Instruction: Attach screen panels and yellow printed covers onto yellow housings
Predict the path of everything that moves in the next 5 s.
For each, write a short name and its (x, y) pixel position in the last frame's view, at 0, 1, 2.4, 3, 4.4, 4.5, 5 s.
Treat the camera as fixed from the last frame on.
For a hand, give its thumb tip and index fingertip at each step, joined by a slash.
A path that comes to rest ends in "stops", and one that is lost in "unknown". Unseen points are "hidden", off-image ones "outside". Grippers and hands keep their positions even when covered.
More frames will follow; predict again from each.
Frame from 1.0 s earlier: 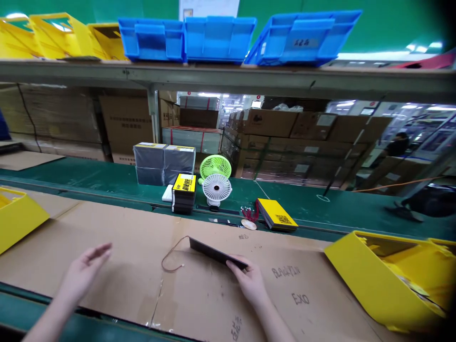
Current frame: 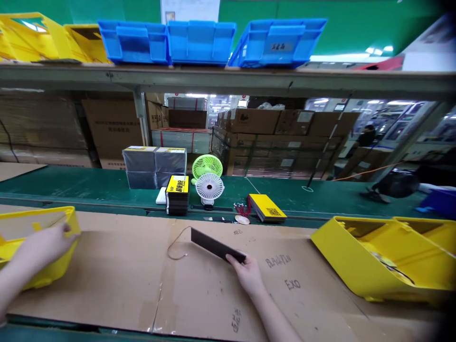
wired screen panel, black back and yellow QR face: (217, 247) (241, 227) (221, 240) (217, 245) (225, 250) stops
yellow plastic housing with circuit board: (34, 247) (227, 290) (250, 303) (249, 302) (231, 268) stops
left hand: (94, 233)/(82, 235) (189, 238)/(193, 223) (198, 247)/(209, 231) (198, 243)/(208, 231) (203, 224)/(201, 226) (203, 222)/(200, 226) (185, 203)/(179, 185)
right hand: (228, 254)/(227, 252) (260, 231)/(256, 225) (236, 235)/(234, 237) (234, 240)/(237, 240) (241, 225)/(240, 224) (243, 223)/(240, 224) (242, 222)/(239, 223)

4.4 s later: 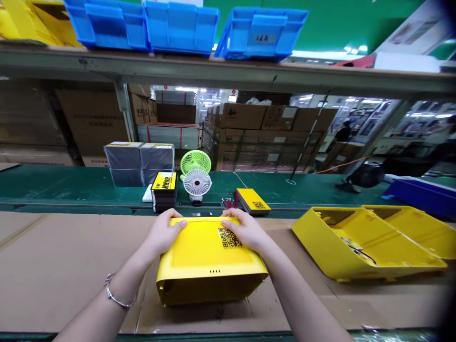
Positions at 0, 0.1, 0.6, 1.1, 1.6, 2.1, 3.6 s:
yellow plastic housing with circuit board: (211, 263) (211, 262) (212, 262) (211, 262) (211, 262) (210, 273) (210, 273)
yellow printed cover with black border: (165, 181) (165, 181) (165, 181) (165, 180) (188, 176) (192, 335) (217, 309)
white 3M adhesive backing paper: hidden hidden hidden hidden (188, 176) (194, 330) (218, 303)
left hand: (186, 220)/(184, 222) (186, 218)/(183, 223) (171, 199)/(164, 181) (153, 187)/(159, 182) (151, 171)/(152, 167) (217, 266)/(217, 232) (204, 274)/(234, 267)
right hand: (224, 220)/(223, 218) (226, 217)/(224, 218) (225, 216)/(223, 217) (223, 225)/(223, 217) (226, 219)/(222, 219) (221, 254)/(213, 250) (235, 255)/(229, 246)

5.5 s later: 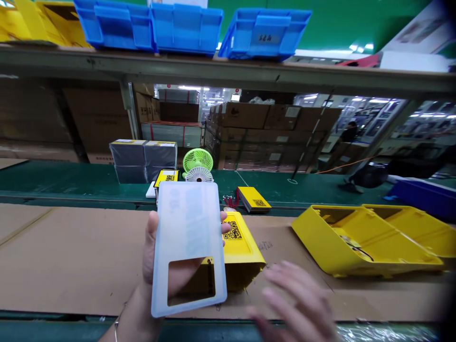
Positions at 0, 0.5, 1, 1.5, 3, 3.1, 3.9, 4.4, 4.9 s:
wired screen panel, black back and yellow QR face: (229, 234) hidden hidden hidden hidden hidden hidden (220, 220) (281, 216)
yellow plastic housing with circuit board: (228, 255) (228, 255) (228, 255) (228, 255) (228, 255) (228, 255) (212, 255) (233, 248) (300, 243)
yellow printed cover with black border: (189, 247) (225, 241) (212, 233) (213, 230) (208, 233) (208, 233) (209, 234) hidden hidden
yellow plastic housing with circuit board: (356, 242) (356, 242) (356, 242) (356, 242) (356, 242) (356, 242) (356, 242) (356, 242) (383, 238)
yellow plastic housing: (415, 231) (415, 231) (415, 231) (415, 231) (415, 231) (415, 231) (415, 231) (415, 231) (450, 230)
left hand: (155, 210)/(205, 200) (212, 266)/(211, 208) (210, 259)/(208, 223) (214, 258)/(213, 221) (193, 246)/(194, 213) (190, 243)/(190, 212) (161, 250)/(162, 230) (201, 241)/(194, 225) (219, 261)/(222, 259)
right hand: (244, 310)/(245, 302) (254, 240)/(245, 224) (246, 251)/(242, 230) (249, 252)/(245, 233) (230, 242)/(226, 214) (233, 238)/(232, 211) (247, 281)/(241, 248) (236, 267)/(238, 241) (273, 266)/(272, 253)

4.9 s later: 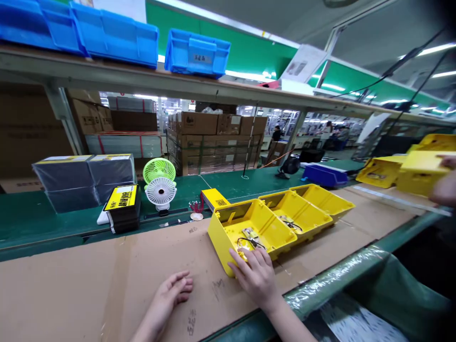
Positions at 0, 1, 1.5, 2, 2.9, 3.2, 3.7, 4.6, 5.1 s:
yellow plastic housing with circuit board: (249, 235) (291, 213) stops
wired screen panel, black back and yellow QR face: (216, 199) (216, 199) (216, 199) (214, 195) (213, 195) (213, 195) (211, 194) (193, 158) (146, 271)
yellow plastic housing with circuit board: (298, 215) (316, 196) stops
yellow plastic housing: (326, 201) (333, 185) (333, 185) hidden hidden hidden hidden hidden hidden
left hand: (184, 276)/(189, 272) (183, 272)/(186, 272) (185, 270)/(187, 271) (184, 267)/(187, 270) (183, 267)/(186, 269) (183, 269)/(187, 269) (183, 269)/(187, 270) (181, 272)/(185, 268) (141, 283)/(154, 256)
right hand: (234, 263)/(230, 251) (234, 209)/(237, 199) (211, 207)/(213, 202) (211, 206)/(214, 204) (214, 205)/(224, 195) (213, 204)/(224, 195) (213, 204)/(222, 192) (205, 190)/(219, 160) (178, 305)/(175, 246)

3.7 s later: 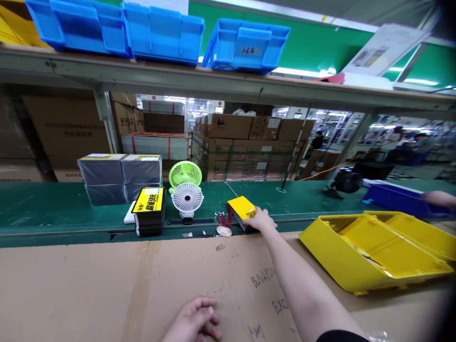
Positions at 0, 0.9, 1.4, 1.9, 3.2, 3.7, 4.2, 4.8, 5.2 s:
wired screen panel, black back and yellow QR face: (243, 208) (242, 171) (174, 306) outside (177, 333) (174, 320) (176, 302) (190, 294) (192, 294)
left hand: (213, 306)/(215, 305) (211, 309)/(214, 303) (165, 321)/(179, 281) (180, 338)/(196, 307) (146, 290)/(187, 280) (148, 288)/(173, 274) (152, 280)/(149, 268) (145, 279)/(164, 275) (151, 278)/(165, 278)
right hand: (244, 220)/(256, 208) (253, 212)/(285, 178) outside/(207, 277) (193, 285)/(195, 262) unknown

